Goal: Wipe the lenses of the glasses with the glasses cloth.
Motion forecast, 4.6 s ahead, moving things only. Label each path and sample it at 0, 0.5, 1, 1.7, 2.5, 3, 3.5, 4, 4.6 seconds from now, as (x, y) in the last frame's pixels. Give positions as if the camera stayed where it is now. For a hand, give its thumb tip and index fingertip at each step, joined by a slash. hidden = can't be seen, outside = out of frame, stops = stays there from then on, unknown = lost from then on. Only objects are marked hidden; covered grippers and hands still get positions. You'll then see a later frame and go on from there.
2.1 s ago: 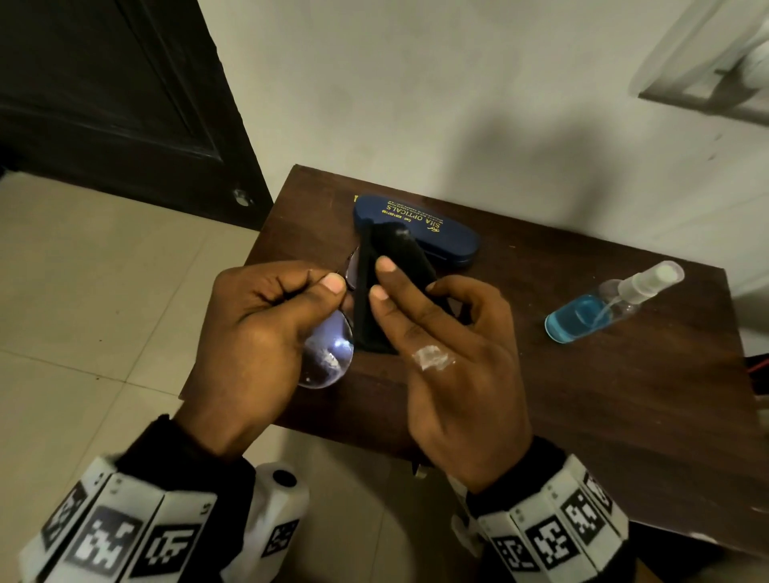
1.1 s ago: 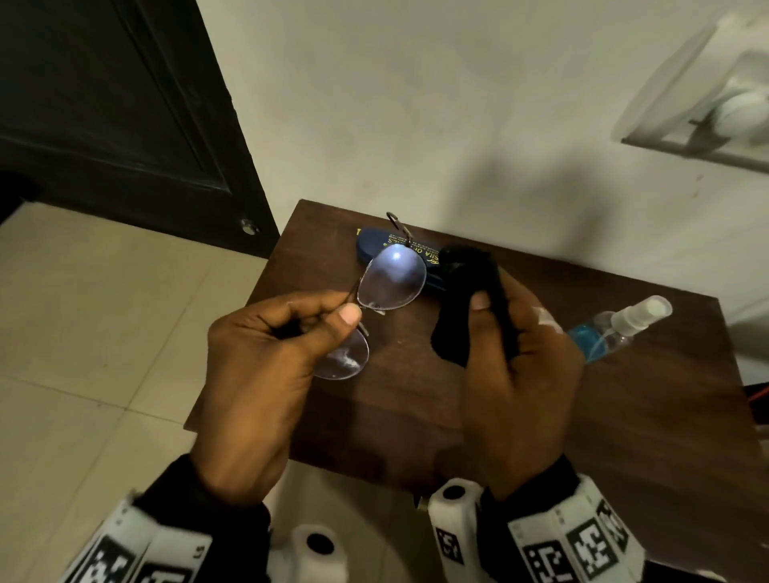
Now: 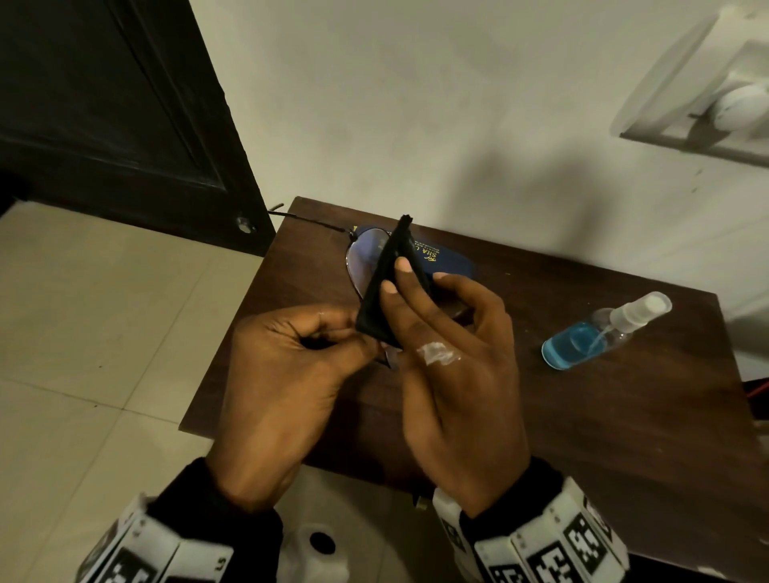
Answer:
metal-framed glasses: (364, 296) (370, 307) (384, 330) (389, 335) (378, 323) (375, 306) (374, 301) (366, 300) (366, 326)
black glasses cloth: (387, 282) (388, 283) (397, 276) (404, 276) (393, 281) (397, 279) (395, 280) (392, 292) (389, 291)
left hand: (386, 341)/(394, 327) (380, 338)/(393, 321) (389, 342)/(399, 337) (393, 344)/(403, 334) (386, 341)/(395, 335) (380, 328)/(377, 296) (387, 336)/(391, 313) (384, 332)/(387, 310) (370, 337)/(383, 332)
right hand: (408, 343)/(390, 279) (403, 347)/(384, 286) (409, 336)/(399, 273) (422, 339)/(409, 271) (403, 346)/(390, 277) (415, 341)/(399, 271) (414, 340)/(396, 277) (402, 355)/(373, 300) (400, 353)/(373, 289)

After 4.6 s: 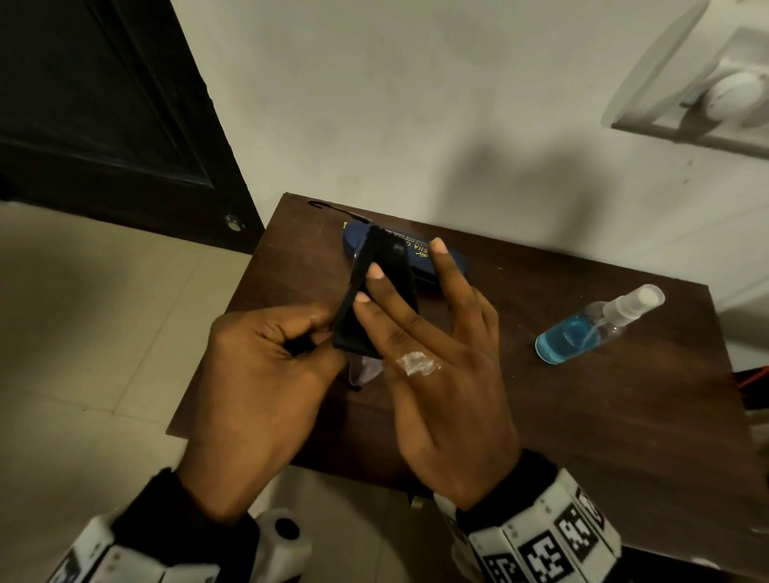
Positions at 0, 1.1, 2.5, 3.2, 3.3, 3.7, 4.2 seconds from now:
metal-framed glasses: (356, 325) (369, 328) (340, 283) (332, 280) (340, 285) (341, 279) (328, 275)
black glasses cloth: (379, 288) (393, 282) (374, 289) (373, 299) (377, 301) (388, 296) (382, 298)
left hand: (360, 336)/(373, 331) (372, 341)/(385, 329) (343, 313)/(340, 285) (339, 310)/(336, 284) (343, 310)/(340, 286) (342, 306)/(340, 284) (328, 297)/(326, 275)
right hand: (391, 352)/(362, 287) (401, 347)/(387, 275) (390, 350)/(366, 290) (385, 350)/(347, 309) (396, 345)/(364, 299) (409, 343)/(375, 297) (411, 344)/(383, 293)

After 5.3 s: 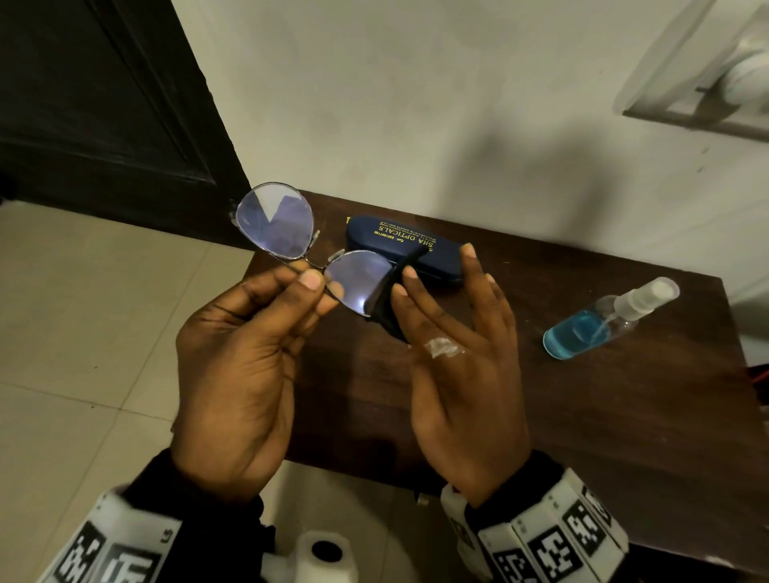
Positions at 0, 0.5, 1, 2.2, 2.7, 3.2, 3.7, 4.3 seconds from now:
metal-framed glasses: (315, 262) (353, 276) (347, 279) (352, 291) (341, 273) (322, 266) (344, 274) (362, 275)
black glasses cloth: (392, 295) (395, 288) (390, 297) (408, 280) (401, 281) (398, 288) (396, 285) (449, 317)
left hand: (313, 286)/(313, 264) (352, 303)/(350, 283) (351, 307)/(353, 289) (366, 317)/(370, 299) (343, 301)/(343, 287) (320, 292)/(319, 278) (340, 301)/(340, 289) (341, 289)/(345, 267)
right hand: (419, 344)/(392, 290) (415, 343)/(385, 285) (394, 354)/(361, 302) (398, 345)/(378, 278) (423, 344)/(397, 276) (419, 342)/(399, 279) (421, 334)/(396, 277) (472, 297)/(457, 256)

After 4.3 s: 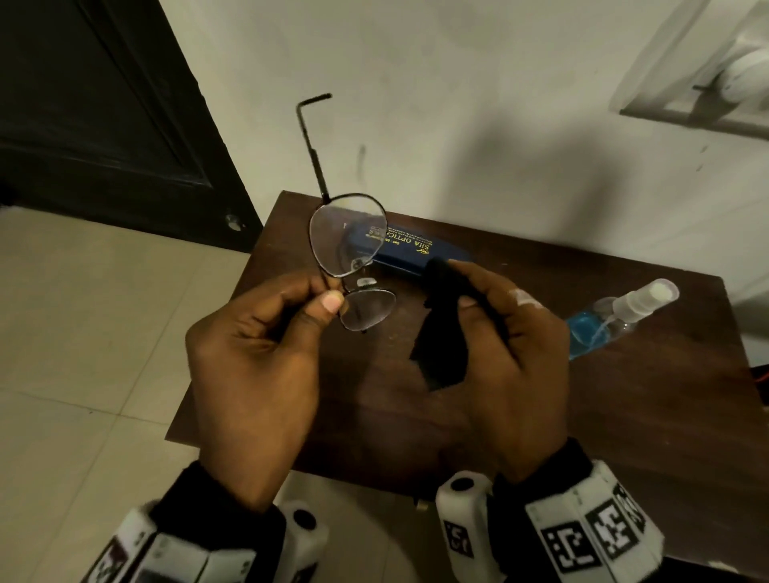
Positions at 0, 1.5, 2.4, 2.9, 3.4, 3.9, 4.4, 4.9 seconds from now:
metal-framed glasses: (354, 280) (371, 296) (379, 310) (376, 315) (392, 303) (405, 306) stops
black glasses cloth: (445, 322) (407, 337) (411, 343) (402, 345) (455, 299) (448, 306) (460, 299) (465, 301)
left hand: (333, 295)/(337, 272) (354, 310)/(348, 280) (365, 318)/(365, 287) (364, 319)/(363, 288) (387, 322)/(391, 306) (401, 321)/(409, 299) (403, 318)/(397, 284) (400, 318)/(399, 286)
right hand: (467, 301)/(452, 260) (420, 333)/(392, 302) (427, 338)/(391, 309) (418, 345)/(383, 313) (480, 281)/(460, 259) (461, 287)/(442, 254) (481, 284)/(473, 236) (478, 283)/(482, 227)

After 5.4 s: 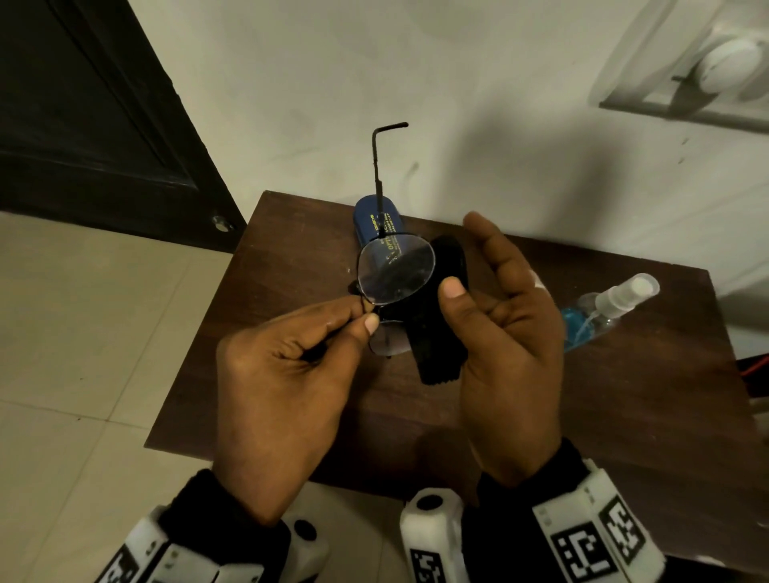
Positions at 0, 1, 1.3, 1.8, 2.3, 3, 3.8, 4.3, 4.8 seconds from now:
metal-framed glasses: (381, 310) (315, 285) (312, 294) (387, 289) (371, 292) (385, 277) (386, 287) (387, 283) (389, 282)
black glasses cloth: (433, 313) (408, 369) (407, 354) (475, 305) (461, 306) (360, 293) (358, 291) (353, 302) (346, 322)
left hand: (370, 320)/(368, 294) (310, 303)/(316, 281) (310, 305)/(321, 285) (341, 349)/(327, 273) (351, 354)/(327, 285) (351, 334)/(332, 271) (363, 337)/(347, 285) (369, 337)/(349, 283) (361, 327)/(341, 291)
right hand: (444, 286)/(457, 220) (409, 325)/(386, 327) (407, 298)/(387, 312) (486, 258)/(469, 246) (475, 260)/(465, 241) (387, 333)/(359, 279) (381, 355)/(356, 298) (375, 366)/(343, 315) (372, 364)/(341, 326)

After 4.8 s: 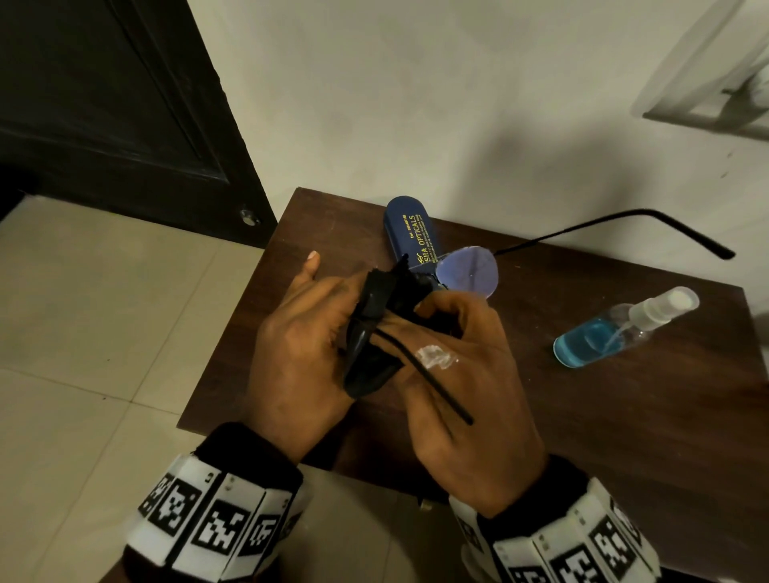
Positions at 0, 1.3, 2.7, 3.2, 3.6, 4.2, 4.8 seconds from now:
metal-framed glasses: (427, 281) (433, 279) (427, 282) (428, 279) (432, 286) (436, 281) (412, 271)
black glasses cloth: (382, 319) (387, 312) (412, 286) (401, 305) (404, 302) (397, 308) (373, 318)
left hand: (399, 324)/(377, 288) (404, 335)/(387, 265) (410, 333)/(387, 270) (408, 336)/(386, 276) (414, 343)/(394, 276) (410, 328)/(392, 275) (393, 327)/(373, 275)
right hand: (407, 360)/(376, 322) (399, 366)/(384, 310) (429, 328)/(427, 285) (424, 349)/(401, 309) (426, 348)/(405, 301) (414, 343)/(404, 298) (405, 362)/(377, 323)

